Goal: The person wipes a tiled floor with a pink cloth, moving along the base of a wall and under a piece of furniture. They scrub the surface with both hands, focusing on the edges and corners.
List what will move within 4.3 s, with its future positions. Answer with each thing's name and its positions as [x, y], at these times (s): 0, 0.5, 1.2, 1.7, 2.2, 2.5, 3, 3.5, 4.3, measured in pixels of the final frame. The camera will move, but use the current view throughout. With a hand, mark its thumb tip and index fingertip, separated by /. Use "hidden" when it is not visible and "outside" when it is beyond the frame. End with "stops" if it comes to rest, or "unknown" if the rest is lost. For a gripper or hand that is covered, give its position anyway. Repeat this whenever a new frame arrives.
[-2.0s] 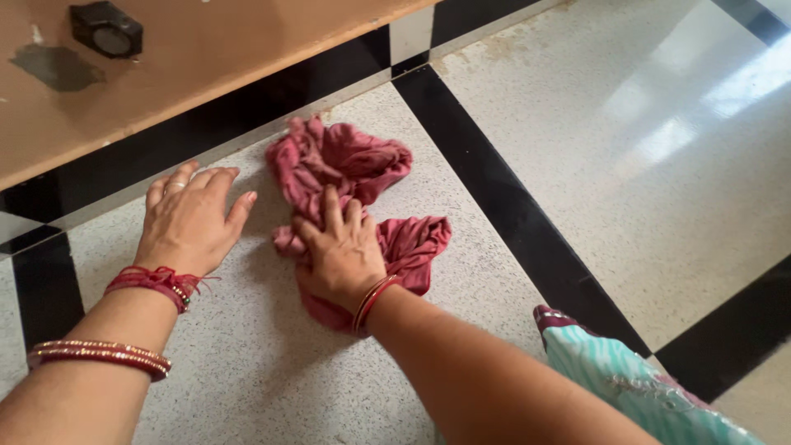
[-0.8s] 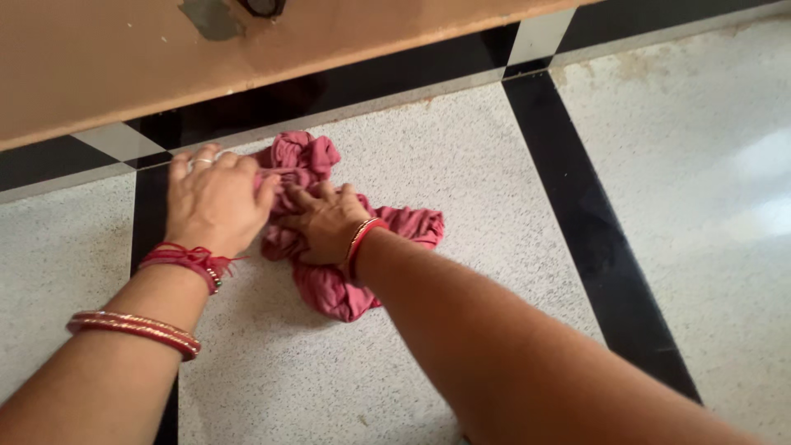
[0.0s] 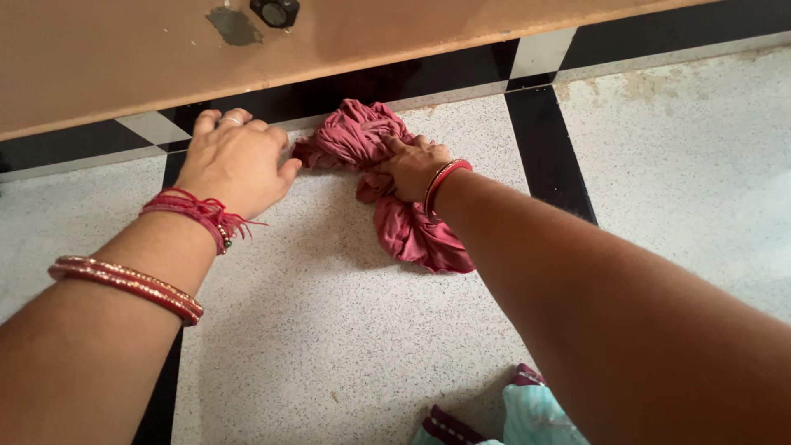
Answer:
pink cloth: [389, 183] [397, 180] [427, 185] [422, 193] [419, 200] [426, 203] [438, 189] [443, 191] [374, 183]
left hand: [293, 167]/[276, 149] [295, 176]/[273, 165] [261, 189]/[242, 175] [279, 196]/[264, 178] [281, 190]/[265, 174] [294, 188]/[277, 175] [255, 200]/[237, 186] [243, 204]/[225, 189] [246, 210]/[229, 192]
right hand: [398, 193]/[371, 173] [406, 195]/[372, 179] [431, 202]/[401, 180] [391, 226]/[371, 197] [384, 245]/[363, 208] [397, 248]/[372, 207] [392, 224]/[385, 195] [387, 229]/[387, 202] [328, 235]/[315, 198]

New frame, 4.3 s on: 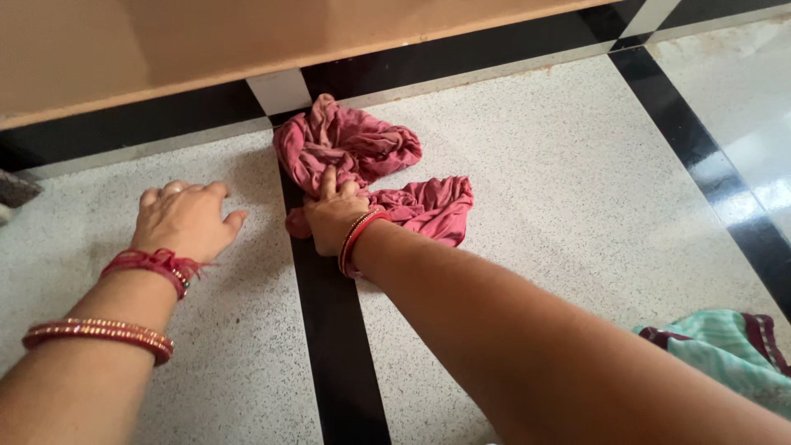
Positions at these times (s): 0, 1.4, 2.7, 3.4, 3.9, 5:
pink cloth: [367, 183] [305, 181] [316, 183] [379, 184] [376, 208] [281, 278]
left hand: [241, 216]/[224, 199] [226, 213]/[224, 201] [215, 237]/[210, 220] [218, 236]/[209, 221] [197, 259]/[185, 240] [217, 334]/[181, 283]
right hand: [324, 236]/[309, 201] [266, 228]/[243, 202] [314, 215]/[292, 182] [366, 216]/[363, 179] [341, 267]/[336, 222] [265, 324]/[231, 296]

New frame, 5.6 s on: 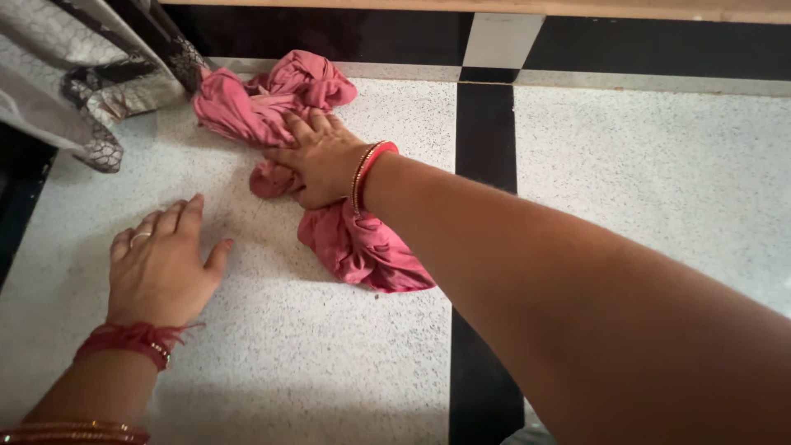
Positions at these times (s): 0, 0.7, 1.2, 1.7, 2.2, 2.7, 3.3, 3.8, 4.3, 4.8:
pink cloth: [315, 161] [259, 156] [258, 152] [229, 206] [162, 252] [159, 254] [136, 239] [69, 239] [21, 233] [13, 223]
left hand: [224, 242]/[193, 196] [228, 162]/[209, 130] [226, 148]/[214, 136] [163, 228]/[159, 229] [281, 237]/[220, 185] [248, 241]/[189, 197] [210, 269]/[154, 200] [115, 308]/[59, 194] [105, 220]/[40, 195] [101, 211]/[35, 185]
right hand: [303, 200]/[267, 150] [251, 204]/[213, 156] [243, 220]/[202, 169] [235, 304]/[175, 273] [265, 196]/[274, 172] [222, 232]/[255, 180] [162, 224]/[185, 171] [48, 232]/[84, 186] [17, 216]/[35, 181] [62, 205]/[24, 183]

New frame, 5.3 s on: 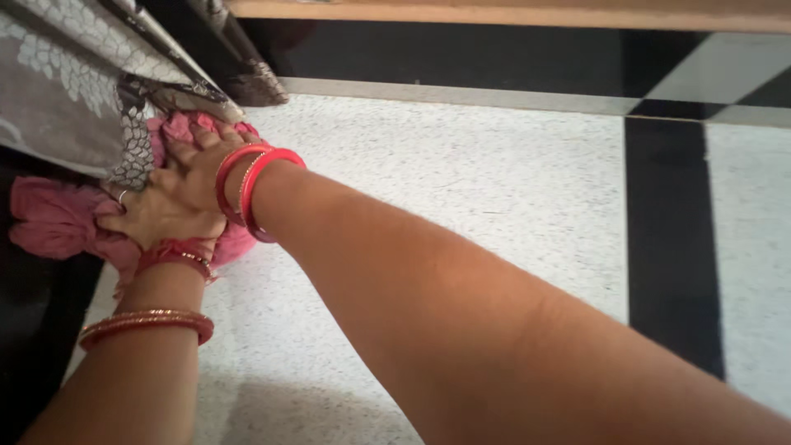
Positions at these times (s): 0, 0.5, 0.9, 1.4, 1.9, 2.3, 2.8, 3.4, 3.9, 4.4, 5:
pink cloth: [142, 204] [235, 220] [288, 244] [283, 250] [319, 248] [399, 268] [489, 270] [497, 251] [466, 250] [423, 235] [308, 197]
grey and brown patterned curtain: [105, 74] [105, 74] [105, 74] [105, 74] [105, 74] [105, 74] [100, 35] [127, 134] [88, 149] outside outside
left hand: [231, 183]/[173, 150] [331, 213]/[277, 154] [373, 249]/[326, 195] [348, 276]/[319, 220] [251, 252]/[261, 168] [184, 234]/[241, 120] [221, 65]/outside [154, 249]/[215, 72] [119, 156]/[118, 148] [88, 211]/[113, 154] [62, 208]/[90, 155]
right hand: [149, 180]/[171, 138] [257, 211]/[276, 160] [321, 261]/[313, 226] [281, 258]/[313, 228] [322, 308]/[353, 240] [384, 370]/[439, 222] [447, 343]/[514, 212] [453, 305]/[524, 191] [421, 296]/[471, 187] [375, 282]/[427, 178] [266, 268]/[301, 145]

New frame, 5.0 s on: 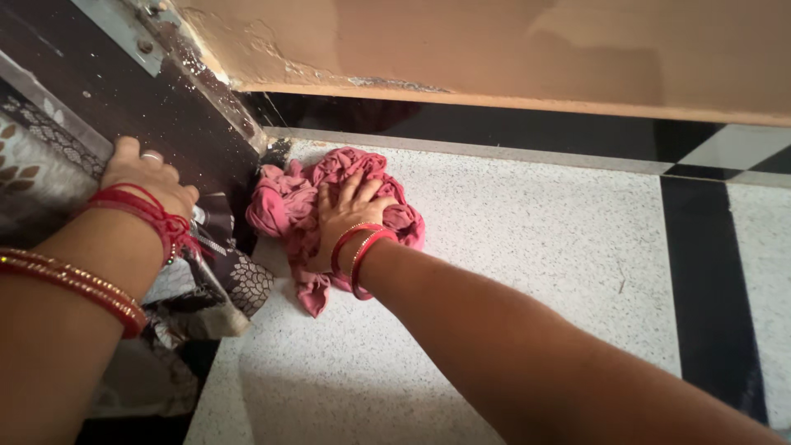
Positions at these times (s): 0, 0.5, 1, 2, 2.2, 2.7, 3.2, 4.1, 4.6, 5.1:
pink cloth: [334, 220] [302, 200] [280, 179] [275, 273] [261, 319] [258, 286] [268, 242] [344, 215] [411, 211] [420, 217]
grey and brown patterned curtain: [111, 241] [106, 228] [88, 222] [79, 283] [87, 292] [88, 290] [76, 270] [116, 265] [168, 253] [158, 291]
left hand: [168, 232]/[183, 196] [187, 212]/[189, 186] [176, 226]/[169, 205] [148, 287]/[146, 267] [149, 297]/[143, 268] [145, 277]/[139, 265] [147, 249]/[143, 243] [177, 263]/[175, 251] [205, 240]/[207, 233] [179, 269]/[175, 263]
right hand: [305, 273]/[328, 184] [292, 254]/[285, 167] [275, 233]/[246, 150] [255, 337]/[213, 295] [294, 380]/[240, 369] [282, 319]/[234, 283] [283, 265]/[232, 228] [361, 250]/[340, 187] [419, 248]/[416, 172] [423, 249]/[405, 194]

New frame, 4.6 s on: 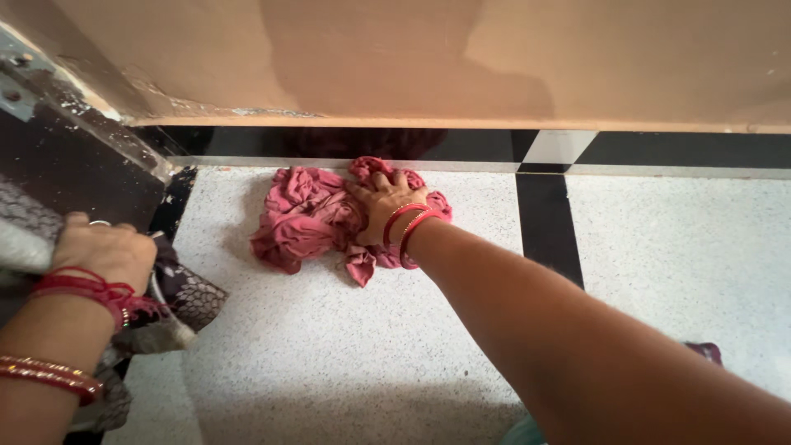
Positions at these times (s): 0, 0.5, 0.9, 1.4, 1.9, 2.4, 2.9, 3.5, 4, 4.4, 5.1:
pink cloth: [346, 216] [355, 221] [312, 217] [241, 279] [211, 398] [275, 331] [379, 256] [402, 246] [413, 247] [400, 250] [328, 260]
grey and brown patterned curtain: [93, 278] [83, 318] [48, 353] [12, 325] [18, 322] [54, 311] [121, 290] [148, 276] [150, 276] [167, 275] [146, 276]
left hand: [134, 264]/[136, 258] [105, 297]/[100, 292] [92, 326]/[86, 319] [96, 349]/[77, 308] [77, 312]/[80, 308] [111, 291]/[113, 287] [150, 267]/[153, 267] [154, 251]/[153, 256] [153, 247]/[152, 250] [154, 247]/[150, 246] [143, 249]/[134, 244]
right hand: [357, 249]/[347, 180] [361, 249]/[339, 200] [312, 255]/[300, 204] [239, 330]/[203, 286] [220, 431]/[176, 404] [264, 359]/[252, 309] [377, 280]/[378, 233] [393, 284]/[380, 217] [399, 276]/[393, 219] [378, 279]/[376, 221] [288, 293]/[282, 239]

